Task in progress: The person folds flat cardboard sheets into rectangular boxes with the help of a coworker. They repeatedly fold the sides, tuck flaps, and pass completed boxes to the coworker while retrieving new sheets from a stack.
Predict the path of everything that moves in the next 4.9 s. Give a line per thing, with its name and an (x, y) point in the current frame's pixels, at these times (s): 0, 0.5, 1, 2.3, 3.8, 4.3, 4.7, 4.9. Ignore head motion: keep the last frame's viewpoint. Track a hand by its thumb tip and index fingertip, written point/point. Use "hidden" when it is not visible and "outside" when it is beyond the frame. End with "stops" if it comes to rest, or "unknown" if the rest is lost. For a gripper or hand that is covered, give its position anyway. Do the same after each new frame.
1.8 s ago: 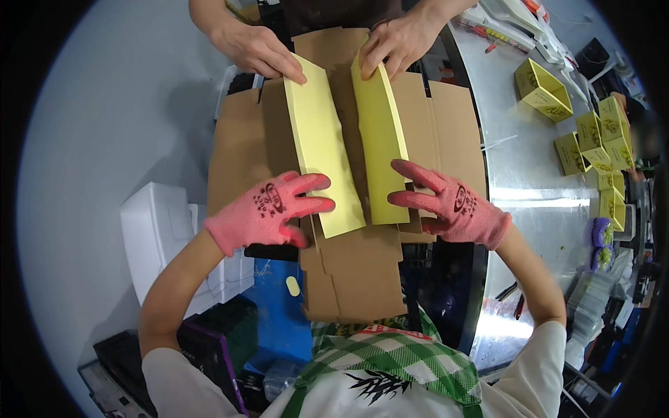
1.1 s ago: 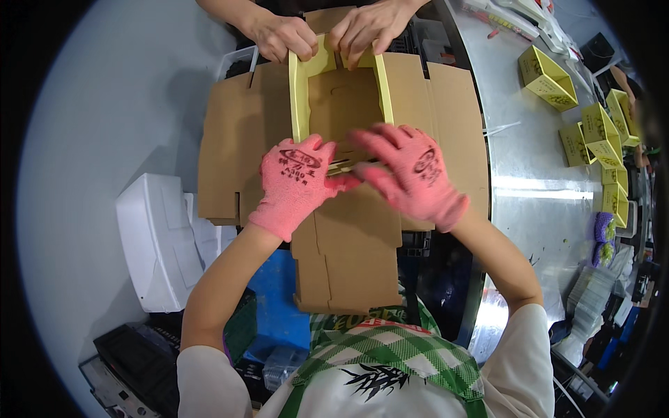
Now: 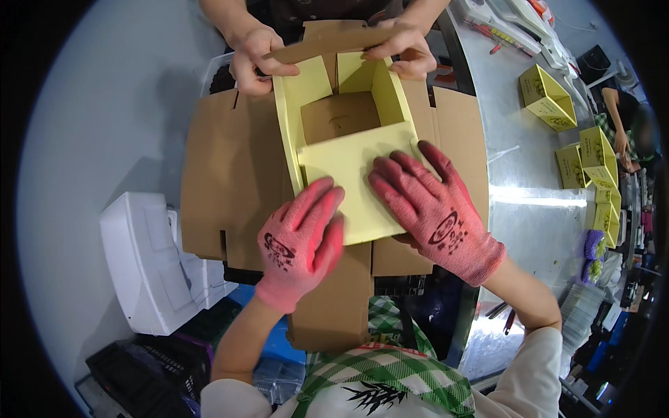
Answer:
yellow cardboard box: (347, 146) (334, 162) (335, 178) (382, 169) (600, 125) stops
yellow cardboard box: hidden hidden hidden hidden (333, 208) (326, 179) (318, 187) (322, 177)
left hand: (339, 228)/(336, 193) (374, 269)/(376, 225) (365, 289)/(387, 241) (307, 243)/(296, 193) (194, 228)/(165, 222) (261, 223)/(233, 199) (245, 207)/(220, 197) (249, 206)/(213, 192)
right hand: (391, 229)/(373, 176) (393, 244)/(383, 229) (383, 230)/(399, 176) (368, 286)/(328, 248) (471, 221)/(497, 206) (388, 240)/(405, 205) (405, 218)/(423, 192) (404, 204)/(421, 181)

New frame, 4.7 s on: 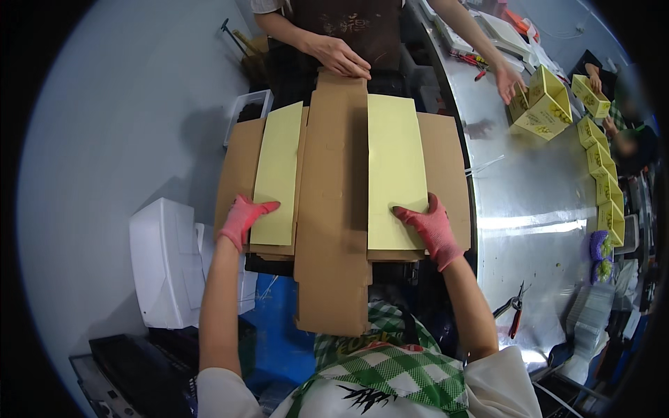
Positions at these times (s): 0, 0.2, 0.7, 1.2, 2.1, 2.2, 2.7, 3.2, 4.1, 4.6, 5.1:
yellow cardboard box: (333, 188) (336, 182) (332, 182) (350, 190) (364, 160) (366, 160) (371, 160) (372, 158) (352, 197) (355, 188) (373, 173)
left hand: (277, 204)/(256, 199) (279, 206)/(251, 195) (279, 205)/(261, 194) (293, 266)/(313, 232) (379, 213)/(362, 190) (379, 210)/(363, 188) (347, 237)/(348, 194) (373, 223)/(356, 192) (384, 256)/(406, 229) (381, 245)/(415, 229) (353, 239)/(358, 212)
right hand: (396, 205)/(415, 193) (396, 197)/(411, 183) (387, 187)/(397, 164) (413, 230)/(386, 203) (419, 270)/(397, 259) (414, 288)/(390, 284) (415, 189)/(428, 163) (418, 218)/(393, 181) (405, 236)/(410, 188) (407, 226)/(410, 180) (374, 223)/(366, 193)

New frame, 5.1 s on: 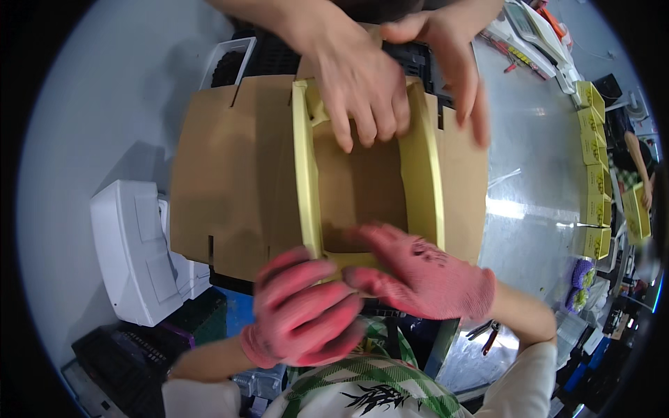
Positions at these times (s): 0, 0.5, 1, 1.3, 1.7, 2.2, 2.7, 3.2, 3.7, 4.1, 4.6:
yellow cardboard box: (366, 178) (389, 195) (373, 180) (360, 169) (603, 170) stops
yellow cardboard box: hidden hidden hidden (321, 194) (321, 194) (318, 187) (322, 184) (323, 191) (351, 204) (350, 199) (367, 180)
left hand: (338, 310)/(348, 285) (323, 264)/(311, 209) (308, 253)/(312, 202) (299, 241)/(296, 200) (201, 223)/(162, 212) (190, 213)/(171, 209) (270, 232)/(245, 201) (249, 212)/(231, 197) (292, 304)/(314, 254) (294, 284)/(304, 258) (357, 278)/(367, 235)
right hand: (368, 298)/(360, 240) (381, 309)/(341, 263) (377, 299)/(336, 256) (357, 282)/(335, 237) (459, 247)/(488, 232) (453, 251)/(481, 237) (368, 265)/(389, 231) (407, 240)/(420, 218) (396, 270)/(390, 245) (406, 297)/(398, 269) (382, 267)/(397, 250)

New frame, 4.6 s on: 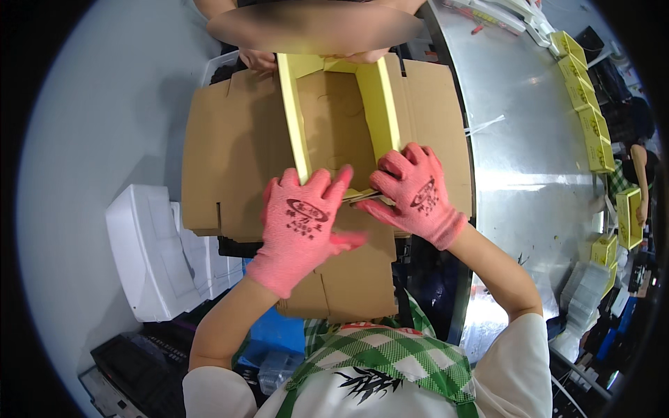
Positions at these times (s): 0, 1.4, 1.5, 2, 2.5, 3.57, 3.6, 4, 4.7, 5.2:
yellow cardboard box: (338, 125) (322, 115) (319, 118) (328, 124) (336, 130) (349, 131) (351, 132) (387, 140) (605, 111) (605, 111)
left hand: (342, 219)/(342, 170) (325, 189)/(301, 151) (331, 204)/(305, 160) (362, 234)/(364, 192) (369, 244)/(389, 195) (330, 239)/(297, 183) (333, 236)/(298, 179) (352, 223)/(312, 159) (259, 207)/(225, 181) (215, 199)/(194, 198)
right hand: (365, 203)/(375, 182) (378, 197)/(347, 134) (381, 198)/(343, 148) (374, 203)/(371, 170) (389, 188)/(394, 135) (368, 242)/(345, 196) (369, 241)/(345, 197) (391, 237)/(351, 213) (451, 156)/(474, 117) (453, 187)/(474, 175)

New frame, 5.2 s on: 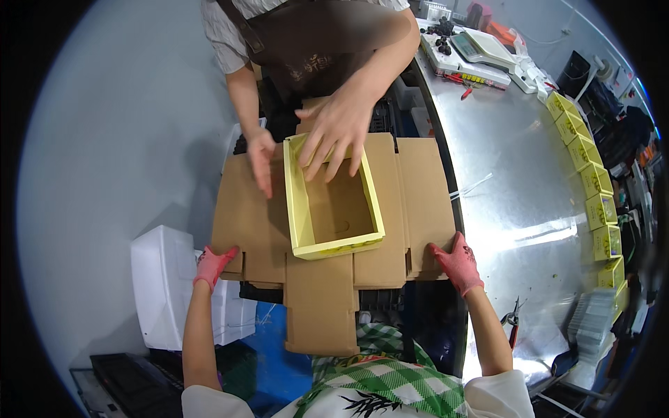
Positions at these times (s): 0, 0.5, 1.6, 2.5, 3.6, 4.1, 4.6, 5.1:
yellow cardboard box: (326, 222) (317, 232) (325, 219) (333, 217) (335, 200) (335, 195) (336, 194) (335, 204)
left hand: (236, 249)/(218, 245) (225, 244)/(212, 248) (274, 235)/(258, 226) (296, 290)/(295, 265) (344, 257)/(323, 243) (327, 239)/(307, 215) (339, 261)/(329, 247) (349, 280)/(375, 258)
right hand: (431, 246)/(455, 235) (435, 245)/(462, 231) (384, 232)/(410, 215) (412, 280)/(391, 259) (380, 268)/(373, 248) (370, 233)/(359, 197) (384, 251)/(375, 236) (375, 266)/(377, 215)

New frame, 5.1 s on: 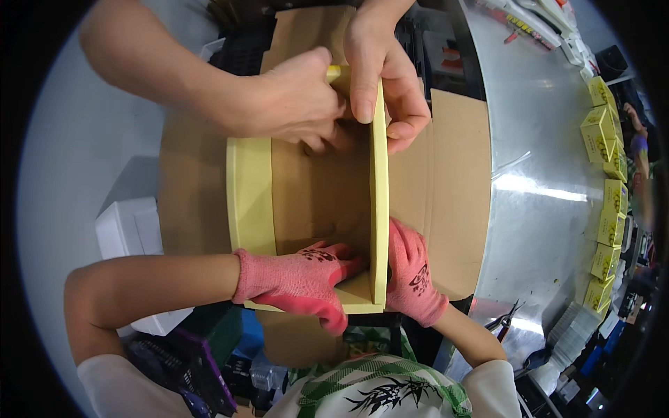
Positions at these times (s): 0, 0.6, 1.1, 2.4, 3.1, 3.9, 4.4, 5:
yellow cardboard box: (311, 193) (303, 192) (329, 168) (325, 166) (622, 207) stops
flat cardboard box sheet: hidden hidden hidden hidden (305, 209) (292, 204) (290, 226) (295, 205)
left hand: (331, 324)/(368, 273) (320, 324)/(368, 275) (332, 309)/(343, 290) (235, 215)/(261, 180) (216, 198)/(199, 170) (173, 216)/(174, 211) (203, 258)/(186, 238) (231, 220)/(196, 198)
right hand: (367, 278)/(379, 217) (359, 264)/(373, 207) (346, 329)/(333, 258) (308, 292)/(279, 263) (432, 191)/(441, 157) (452, 244)/(494, 222) (453, 259)/(490, 231) (386, 259)/(431, 221)

